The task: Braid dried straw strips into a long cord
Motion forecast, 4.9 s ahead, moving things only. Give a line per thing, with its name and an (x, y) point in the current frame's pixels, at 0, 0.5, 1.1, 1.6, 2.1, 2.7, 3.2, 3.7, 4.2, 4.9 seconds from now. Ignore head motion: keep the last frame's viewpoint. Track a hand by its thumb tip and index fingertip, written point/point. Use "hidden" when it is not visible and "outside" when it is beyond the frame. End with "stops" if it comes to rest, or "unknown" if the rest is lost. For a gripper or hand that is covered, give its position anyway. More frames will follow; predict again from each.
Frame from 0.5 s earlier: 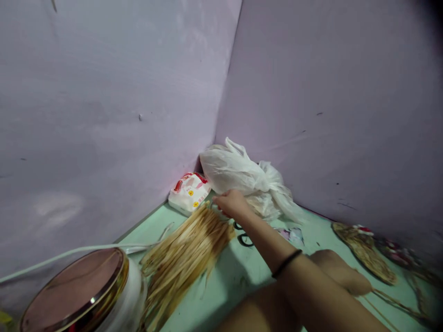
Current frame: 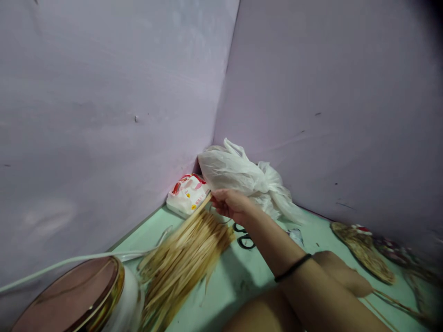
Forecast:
long dried straw strip: (184, 227) outside hidden hidden outside outside outside outside outside outside
right hand: (213, 195)/(212, 198) (419, 270)/(399, 261) (375, 292)/(362, 289) (363, 288)/(362, 291) (366, 295)/(352, 290) (369, 297)/(368, 298) (369, 295)/(374, 300) (374, 299)/(358, 296) (373, 291)/(377, 296) (368, 298)/(377, 302)

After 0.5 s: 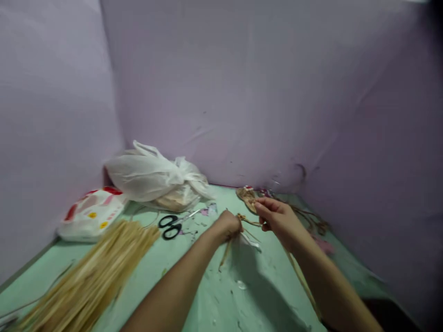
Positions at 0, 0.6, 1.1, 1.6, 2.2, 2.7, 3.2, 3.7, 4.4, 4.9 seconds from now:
braided straw cord: hidden (244, 218) (244, 218) (244, 218) (246, 217) (246, 218) (244, 218) (245, 216) (245, 217) (253, 220)
long dried straw strip: (296, 267) hidden hidden (273, 300) (262, 292) (271, 290) (289, 300) (274, 266) (241, 290) (237, 297)
right hand: (250, 206)/(248, 204) (250, 227)/(246, 229) (246, 228)/(245, 230) (248, 231)/(243, 232) (248, 231)/(247, 233) (248, 230)/(249, 232) (250, 232)/(245, 234) (248, 227)/(249, 229) (247, 232)/(250, 232) (251, 231)/(252, 231)

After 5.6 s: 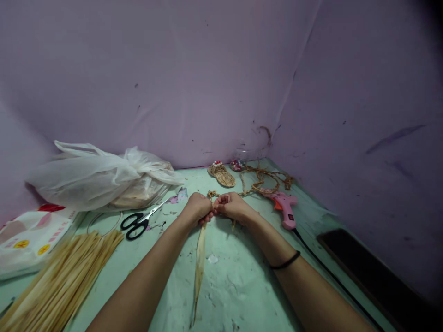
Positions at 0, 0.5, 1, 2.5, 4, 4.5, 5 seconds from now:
long dried straw strip: hidden hidden hidden hidden (76, 302) (44, 307) (254, 232)
left hand: (213, 210)/(214, 211) (212, 208)/(211, 211) (212, 210)/(211, 211) (212, 211)/(212, 212) (212, 216)/(202, 218) unknown

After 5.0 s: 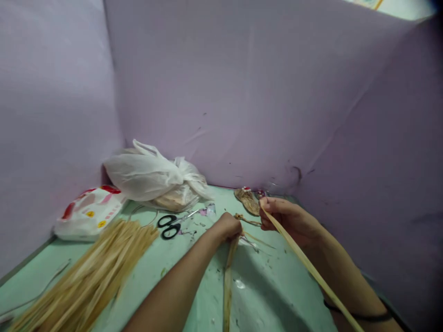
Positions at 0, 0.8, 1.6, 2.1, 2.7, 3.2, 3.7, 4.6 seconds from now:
long dried straw strip: (228, 288) (228, 282) (227, 287) (227, 288) (216, 285) (220, 288) (283, 297) (276, 286)
long dried straw strip: (309, 265) hidden (285, 277) (266, 286) (241, 265) (244, 269) (251, 275) (271, 272)
left hand: (246, 233)/(245, 234) (246, 234)/(244, 234) (244, 233)/(244, 233) (246, 234)/(244, 235) (239, 235)/(240, 240) (245, 248)/(246, 247) unknown
right hand: (262, 208)/(266, 212) (263, 225)/(256, 221) (252, 236)/(249, 239) (246, 236)/(244, 238) (246, 234)/(247, 237) (246, 235)/(247, 237) (247, 233)/(248, 236) (250, 232)/(249, 233)

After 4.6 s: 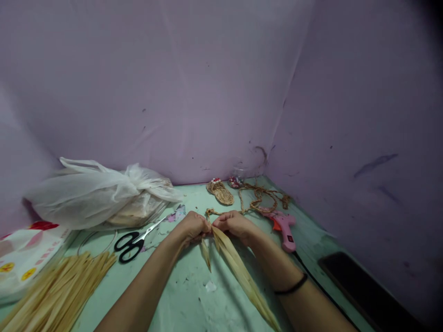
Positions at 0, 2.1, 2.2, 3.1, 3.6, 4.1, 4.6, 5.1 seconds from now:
left hand: (208, 231)/(209, 232) (215, 229)/(215, 232) (213, 226)/(214, 229) (212, 238)/(212, 240) (208, 240)/(209, 240) (212, 237)/(207, 238) (205, 239)/(204, 244) (222, 262)/(224, 259)
right hand: (217, 229)/(215, 231) (218, 234)/(218, 234) (218, 234)/(218, 235) (220, 236)/(221, 237) (213, 256)/(211, 255) (210, 236)/(210, 236) (214, 238)/(215, 237) (218, 240)/(217, 238)

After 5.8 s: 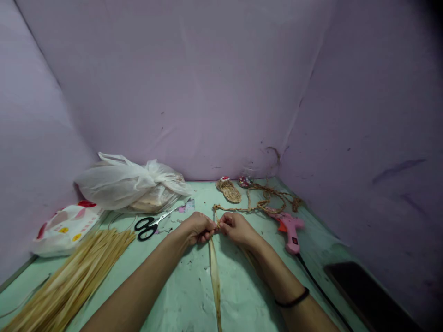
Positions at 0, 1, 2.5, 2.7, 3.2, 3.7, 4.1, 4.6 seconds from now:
right hand: (220, 226)/(220, 229) (222, 220)/(223, 229) (217, 231)/(217, 231) (218, 231)/(219, 232) (217, 229)/(217, 231) (221, 233)/(219, 233) (220, 238)/(220, 240) (222, 229)/(222, 233)

